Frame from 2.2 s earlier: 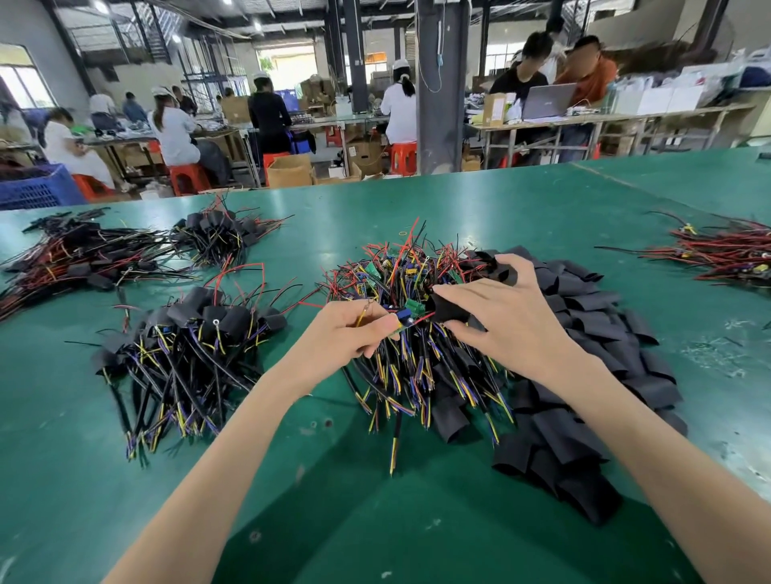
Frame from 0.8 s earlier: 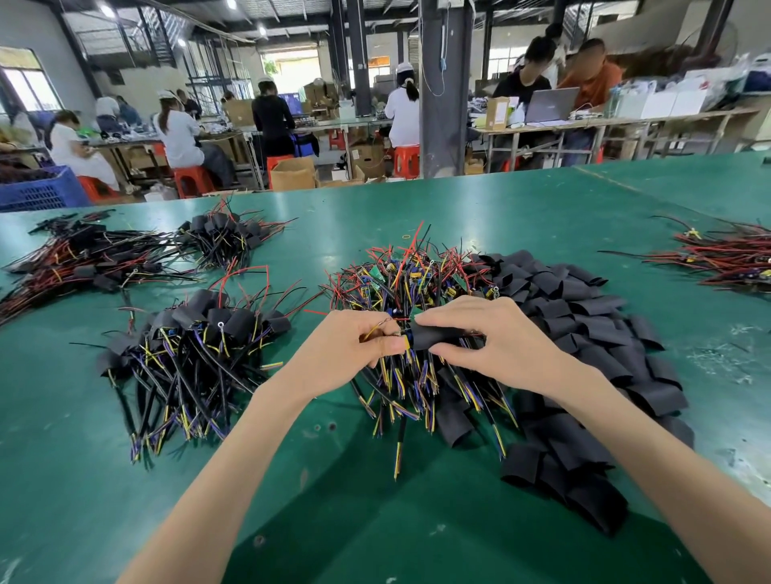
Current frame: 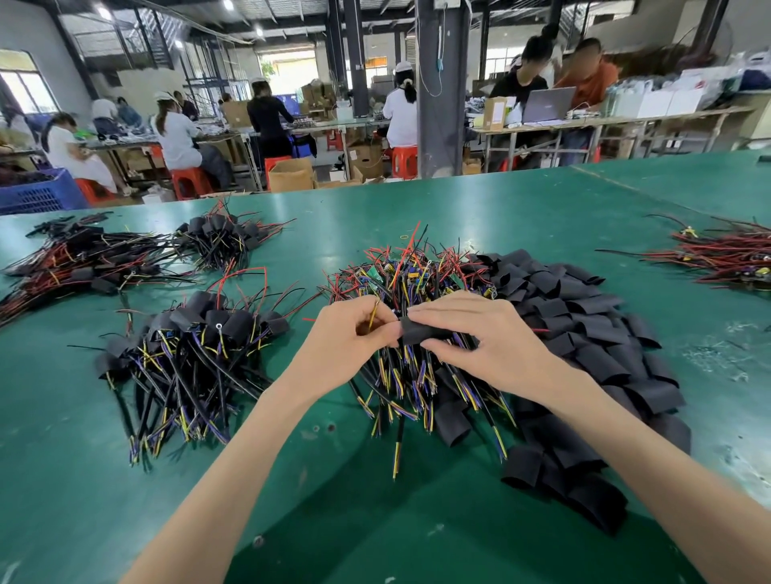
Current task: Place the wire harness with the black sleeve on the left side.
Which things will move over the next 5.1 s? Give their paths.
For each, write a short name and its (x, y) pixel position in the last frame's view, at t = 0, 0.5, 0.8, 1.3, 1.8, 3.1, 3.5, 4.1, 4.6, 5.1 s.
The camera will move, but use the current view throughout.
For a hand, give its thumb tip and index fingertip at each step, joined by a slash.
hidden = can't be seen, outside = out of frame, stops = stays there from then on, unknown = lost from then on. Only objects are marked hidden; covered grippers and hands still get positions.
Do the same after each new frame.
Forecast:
wire harness with green circuit board: (404, 330) (289, 251) (253, 280) (212, 314) (217, 325) stops
black sleeve: (423, 330) (306, 237) (265, 268) (217, 304) (222, 308) stops
wire harness with green circuit board: hidden (421, 321) (421, 321) (416, 323) (422, 281) (345, 309) (363, 310) (372, 319) (388, 326) (388, 325)
black sleeve: hidden hidden hidden hidden hidden hidden (508, 293) (463, 303) (446, 318) (480, 301)
left hand: (398, 328)/(396, 335) (282, 258)/(270, 230) (185, 306)/(193, 285) (195, 321)/(189, 315) (375, 293)/(393, 280) (351, 296)/(361, 300) (360, 302)/(377, 294) (391, 313)/(403, 314) (402, 322)/(409, 314) (412, 345)/(382, 292)
right hand: (425, 338)/(409, 309) (464, 285)/(468, 252) (436, 324)/(436, 300) (423, 333)/(426, 324) (430, 300)/(439, 285) (509, 344)/(535, 332) (500, 305)/(512, 294) (457, 312)/(446, 284) (445, 332)/(430, 303) (469, 296)/(460, 286)

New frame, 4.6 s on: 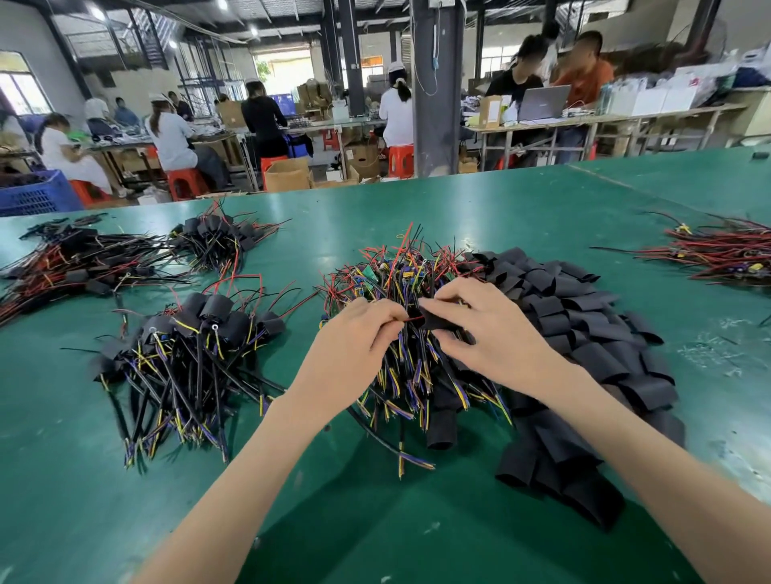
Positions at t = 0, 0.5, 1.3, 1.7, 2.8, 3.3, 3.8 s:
wire harness with green circuit board: (383, 325) (383, 325) (397, 309) (407, 318) (403, 328) (401, 333) (399, 335)
black sleeve: (441, 317) (475, 299) (447, 307) (440, 316) (429, 325) (425, 330) (424, 332)
left hand: (397, 321)/(404, 313) (407, 344)/(377, 291) (385, 307)/(393, 309) (396, 317)/(403, 315) (398, 332)/(396, 321) (398, 335)/(394, 314) (398, 336)/(396, 311)
right hand: (440, 331)/(425, 302) (464, 294)/(455, 285) (447, 322)/(433, 287) (437, 330)/(424, 300) (430, 343)/(418, 317) (428, 345)/(424, 328) (425, 347)/(426, 332)

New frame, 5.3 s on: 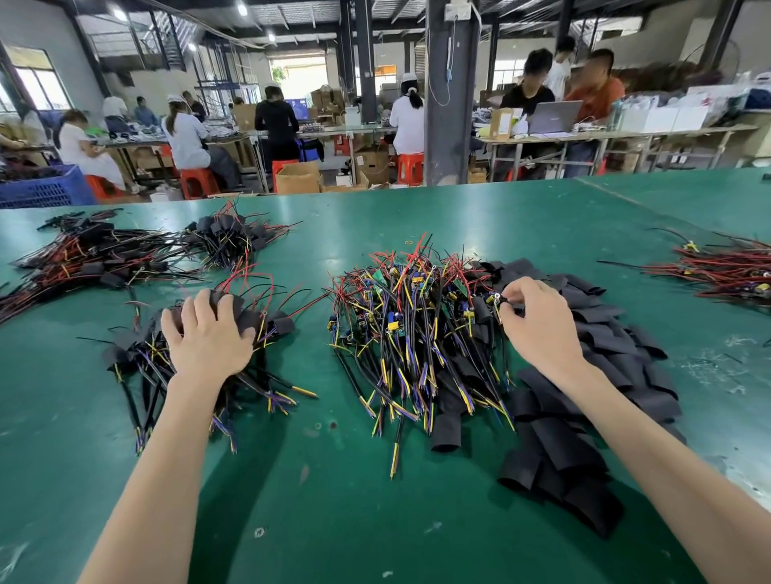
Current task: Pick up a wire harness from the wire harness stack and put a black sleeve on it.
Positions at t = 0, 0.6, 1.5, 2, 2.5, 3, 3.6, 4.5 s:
wire harness with green circuit board: hidden hidden (411, 262) (413, 217) (367, 139) (337, 260) (337, 308) (381, 328)
black sleeve: hidden hidden hidden hidden (484, 318) (489, 303) (469, 313) (456, 321)
left hand: (243, 339)/(221, 308) (379, 248)/(387, 250) (406, 259)/(396, 271) (419, 232)/(411, 203) (373, 156)/(369, 122) (373, 246)/(373, 249) (353, 308)/(351, 309) (344, 368)/(393, 303)
right hand: (506, 305)/(503, 298) (445, 332)/(444, 327) (503, 319)/(495, 293) (485, 325)/(475, 302) (482, 322)/(480, 311) (473, 306)/(472, 292) (460, 326)/(455, 303) (443, 337)/(444, 304)

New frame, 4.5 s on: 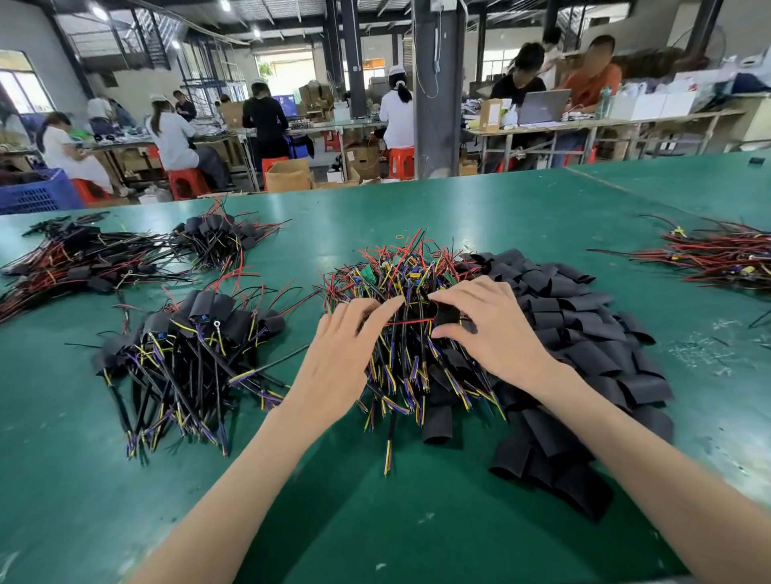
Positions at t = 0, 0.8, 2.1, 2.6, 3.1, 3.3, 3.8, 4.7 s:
wire harness with green circuit board: (371, 324) (401, 325) (400, 331) (397, 335) (393, 331) (395, 330) (391, 337) (320, 291)
black sleeve: (446, 314) (431, 324) (423, 329) (416, 335) (419, 331) (419, 328) (412, 337) (342, 280)
left hand: (335, 365)/(382, 298) (393, 333)/(390, 317) (387, 335)/(391, 317) (396, 342)/(398, 306) (389, 336)/(388, 332) (390, 332)/(391, 341) (392, 336)/(391, 342) (321, 284)/(313, 272)
right hand: (433, 331)/(433, 298) (423, 337)/(417, 306) (414, 340)/(408, 311) (407, 351)/(402, 321) (410, 343)/(408, 315) (411, 343)/(409, 304) (404, 350)/(404, 319) (441, 298)/(442, 279)

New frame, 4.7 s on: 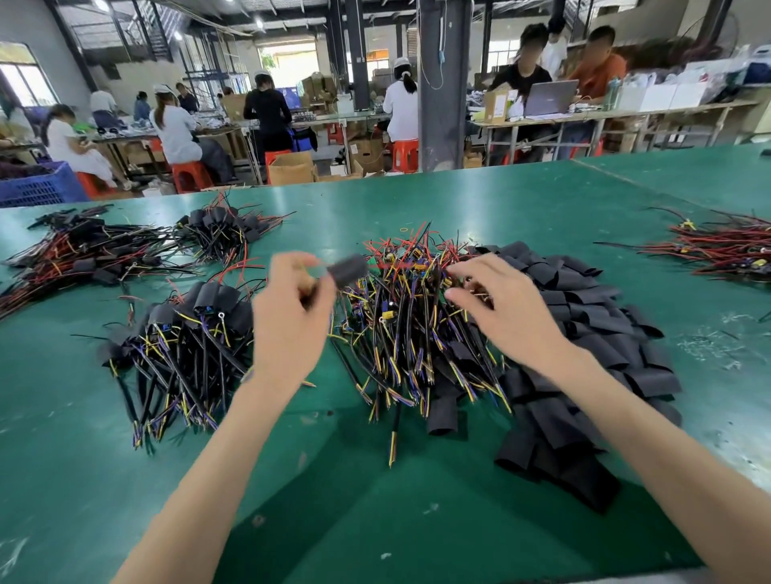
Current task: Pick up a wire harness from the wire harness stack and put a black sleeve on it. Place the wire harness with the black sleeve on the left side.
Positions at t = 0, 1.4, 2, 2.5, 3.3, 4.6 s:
wire harness with green circuit board: (325, 282) (208, 309) hidden hidden hidden hidden
black sleeve: (347, 271) (218, 300) hidden hidden hidden hidden
wire harness with green circuit board: (387, 313) (387, 313) (387, 313) (393, 305) (340, 287) (342, 301)
black sleeve: hidden (500, 309) (479, 307) (477, 298) (474, 301) (465, 296)
left hand: (326, 275)/(318, 263) (195, 311)/(198, 303) (310, 283)/(315, 273) (406, 292)/(396, 300) (365, 280)/(367, 288) (372, 295)/(380, 303)
right hand: (447, 290)/(448, 271) (498, 326)/(514, 312) (470, 321)/(497, 315) (463, 314)/(487, 311) (457, 318)/(477, 289) (455, 324)/(459, 280)

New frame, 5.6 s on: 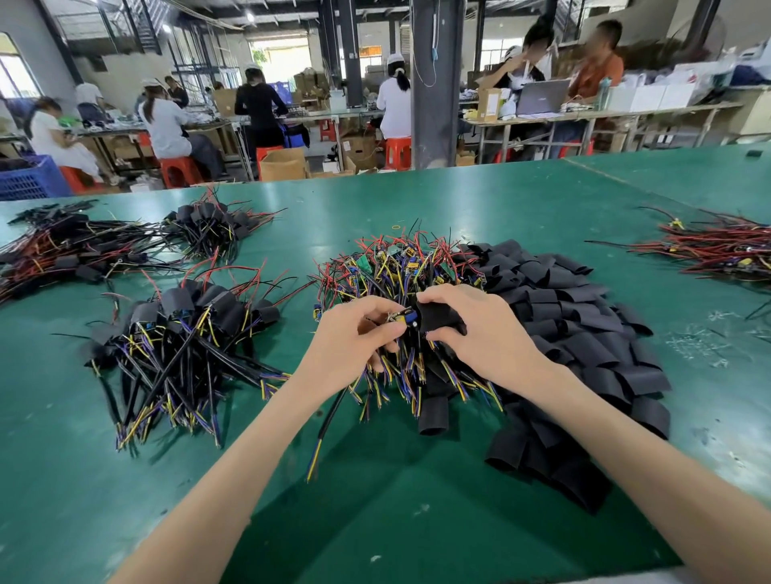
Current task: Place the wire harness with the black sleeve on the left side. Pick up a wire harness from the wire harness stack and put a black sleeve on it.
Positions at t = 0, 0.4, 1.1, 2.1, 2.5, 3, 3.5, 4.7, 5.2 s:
wire harness with green circuit board: (407, 318) (411, 319) (409, 328) (380, 307) (187, 256) hidden hidden hidden hidden
black sleeve: (437, 317) (438, 315) (438, 330) (401, 298) (202, 246) (191, 281) hidden hidden hidden
black sleeve: hidden hidden hidden hidden hidden hidden (506, 311) (468, 291) (462, 287)
left hand: (396, 322)/(405, 310) (400, 327)/(405, 317) (409, 338)/(401, 306) (376, 307)/(376, 289) (186, 260)/(166, 238) (182, 294)/(168, 282) (347, 309)/(330, 307) (337, 293)/(347, 299) (333, 298)/(346, 302)
right hand: (428, 333)/(420, 298) (429, 334)/(419, 297) (420, 348)/(411, 315) (427, 310)/(427, 270) (513, 312)/(525, 291) (522, 325)/(522, 299) (510, 316)/(507, 307) (459, 304)/(456, 273) (455, 301)/(458, 262)

